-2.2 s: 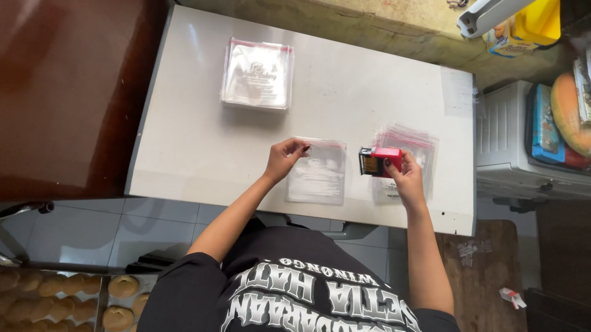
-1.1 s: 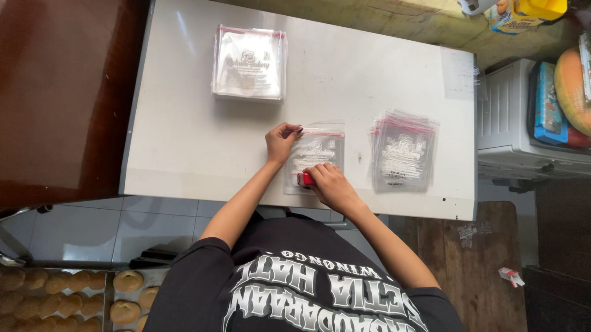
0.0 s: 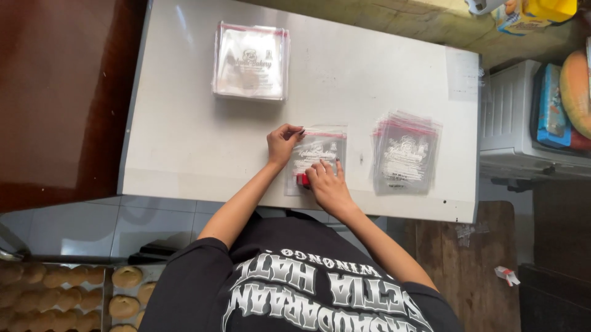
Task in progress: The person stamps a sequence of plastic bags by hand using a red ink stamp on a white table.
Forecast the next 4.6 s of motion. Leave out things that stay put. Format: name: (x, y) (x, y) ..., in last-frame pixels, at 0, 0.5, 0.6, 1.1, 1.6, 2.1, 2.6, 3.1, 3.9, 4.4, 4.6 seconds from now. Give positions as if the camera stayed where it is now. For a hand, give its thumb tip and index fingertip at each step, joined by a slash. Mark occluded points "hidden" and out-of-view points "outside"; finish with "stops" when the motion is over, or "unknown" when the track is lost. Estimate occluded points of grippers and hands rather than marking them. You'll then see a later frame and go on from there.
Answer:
red ink stamp: (304, 180) (348, 160) (352, 156) (421, 140) (419, 150) (417, 152) (383, 150) (312, 173) (306, 176) (350, 157) (350, 156)
clear printed plastic bag: (316, 159) (324, 152) (328, 151) (401, 143) (404, 148) (410, 151) stops
left hand: (300, 135)/(302, 129) (309, 125)/(310, 119) (312, 123)/(312, 117) (296, 133)/(298, 118) (296, 137)/(296, 130) (308, 139)/(311, 124) (304, 127)/(311, 127) (301, 123)/(305, 124) (303, 124)/(308, 125) (305, 120)/(312, 123) (306, 120)/(310, 119)
right hand: (313, 182)/(310, 173) (353, 157)/(351, 144) (358, 154)/(357, 142) (432, 130)/(427, 130) (425, 143)/(428, 144) (423, 150)/(428, 146) (387, 154)/(389, 136) (317, 180)/(310, 165) (311, 179)/(310, 168) (357, 155)/(356, 135) (357, 151)/(355, 139)

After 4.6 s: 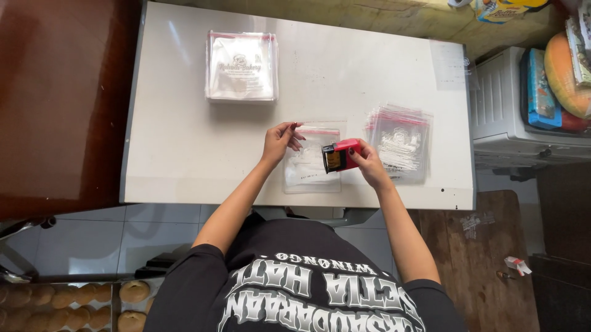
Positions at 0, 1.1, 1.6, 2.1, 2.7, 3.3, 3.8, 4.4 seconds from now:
red ink stamp: (342, 156) (428, 142) (407, 137) (350, 155) (317, 174) (298, 187) (296, 188) (335, 161)
clear printed plastic bag: (316, 155) (396, 150) stops
left hand: (295, 124)/(299, 122) (295, 145)/(294, 140) (297, 145)/(295, 134) (296, 141)/(297, 134) (292, 138)/(293, 132) (291, 139)/(293, 134) (290, 142)/(293, 136) (298, 139)/(298, 127)
right hand: (348, 150)/(346, 139) (433, 132)/(441, 135) (411, 133)/(416, 127) (354, 160)/(355, 144) (324, 179)/(320, 163) (302, 192)/(298, 178) (304, 189)/(299, 180) (340, 159)/(340, 145)

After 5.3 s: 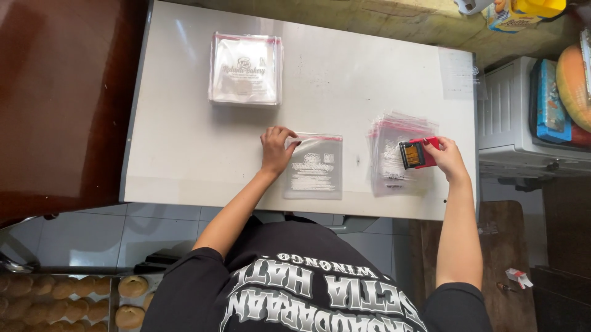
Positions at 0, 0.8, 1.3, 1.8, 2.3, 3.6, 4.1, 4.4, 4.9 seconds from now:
red ink stamp: (419, 153) (375, 160) (313, 185) (304, 186) (321, 173) (434, 159) (439, 164) (447, 137) (426, 148)
clear printed plastic bag: (313, 167) (316, 164) (315, 160) (315, 161) (317, 161) (389, 136) (393, 137) (412, 122) (403, 152)
left hand: (299, 144)/(295, 139) (305, 148)/(310, 139) (295, 135)/(301, 131) (295, 137)/(302, 132) (296, 137)/(303, 133) (334, 163)/(342, 142) (337, 174)/(347, 150) (330, 167)/(336, 138) (283, 140)/(284, 135)
right hand: (424, 142)/(430, 141) (378, 160)/(382, 149) (317, 191)/(312, 175) (308, 190)/(302, 176) (327, 177)/(327, 163) (467, 143)/(442, 128) (475, 149)/(449, 133) (469, 119)/(456, 113) (428, 136)/(429, 132)

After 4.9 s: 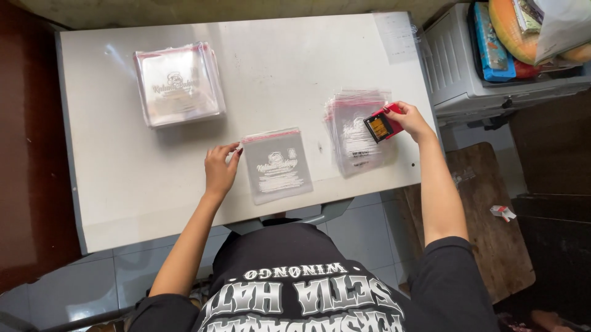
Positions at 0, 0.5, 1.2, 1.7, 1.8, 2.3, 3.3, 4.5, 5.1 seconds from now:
red ink stamp: (384, 124) (385, 123) (272, 185) (266, 193) (265, 193) (303, 160) (373, 121) (491, 149) (389, 114)
clear printed plastic bag: (277, 166) (277, 166) (264, 167) (264, 166) (264, 167) (267, 170) (334, 118) (415, 122) (365, 124)
left hand: (239, 151)/(239, 145) (251, 142)/(247, 134) (255, 144)/(250, 140) (254, 144)/(250, 141) (254, 144)/(250, 142) (253, 147)/(248, 142) (250, 146)/(252, 138) (246, 161)/(246, 151) (242, 158)/(242, 149)
right hand: (382, 112)/(384, 107) (387, 110)/(390, 107) (276, 192)/(270, 178) (271, 196)/(265, 184) (272, 194)/(266, 185) (306, 165)/(305, 150) (388, 108)/(380, 104) (530, 133)/(491, 107) (391, 102)/(390, 98)

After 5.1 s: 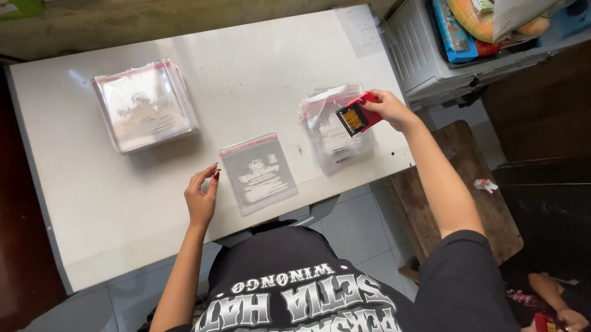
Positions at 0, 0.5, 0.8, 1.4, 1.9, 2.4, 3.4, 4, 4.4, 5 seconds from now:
red ink stamp: (359, 114) (346, 118) (343, 117) (295, 165) (276, 182) (260, 192) (273, 168) (284, 159) (334, 151) (354, 158)
clear printed plastic bag: (259, 173) (259, 173) (259, 173) (255, 174) (257, 165) (257, 166) (255, 170) (259, 160) (299, 150) (306, 158)
left hand: (218, 175)/(217, 165) (221, 160)/(220, 150) (236, 156)/(228, 145) (230, 158)/(228, 156) (231, 152)/(231, 147) (231, 152)/(233, 147) (229, 153)/(232, 148) (233, 151)/(213, 128) (253, 185)/(257, 176) (257, 203)/(260, 192)
right hand: (359, 102)/(358, 99) (344, 113)/(351, 109) (345, 114)/(350, 107) (296, 163)/(299, 155) (282, 185)/(277, 170) (267, 196)/(258, 185) (285, 174)/(279, 161) (289, 157)/(281, 144) (348, 137)/(332, 128) (372, 142)/(349, 133)

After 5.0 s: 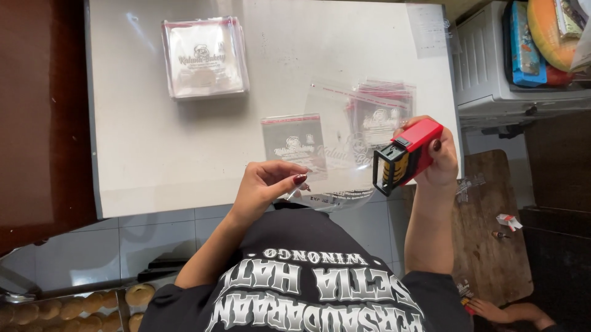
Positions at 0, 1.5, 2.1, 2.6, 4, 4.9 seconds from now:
red ink stamp: (407, 155) (393, 132) (338, 163) (333, 169) (287, 176) (288, 169)
clear printed plastic bag: (356, 146) (380, 126) stops
left hand: (301, 179)/(305, 169) (278, 136)/(278, 130) (278, 138)/(271, 117) (286, 134)/(282, 127) (279, 133)/(274, 129) (274, 128)/(270, 126)
right hand: (434, 141)/(407, 128) (416, 124)/(401, 118) (350, 163)/(345, 156) (344, 165)/(342, 151) (293, 180)/(287, 167) (294, 171)/(285, 161)

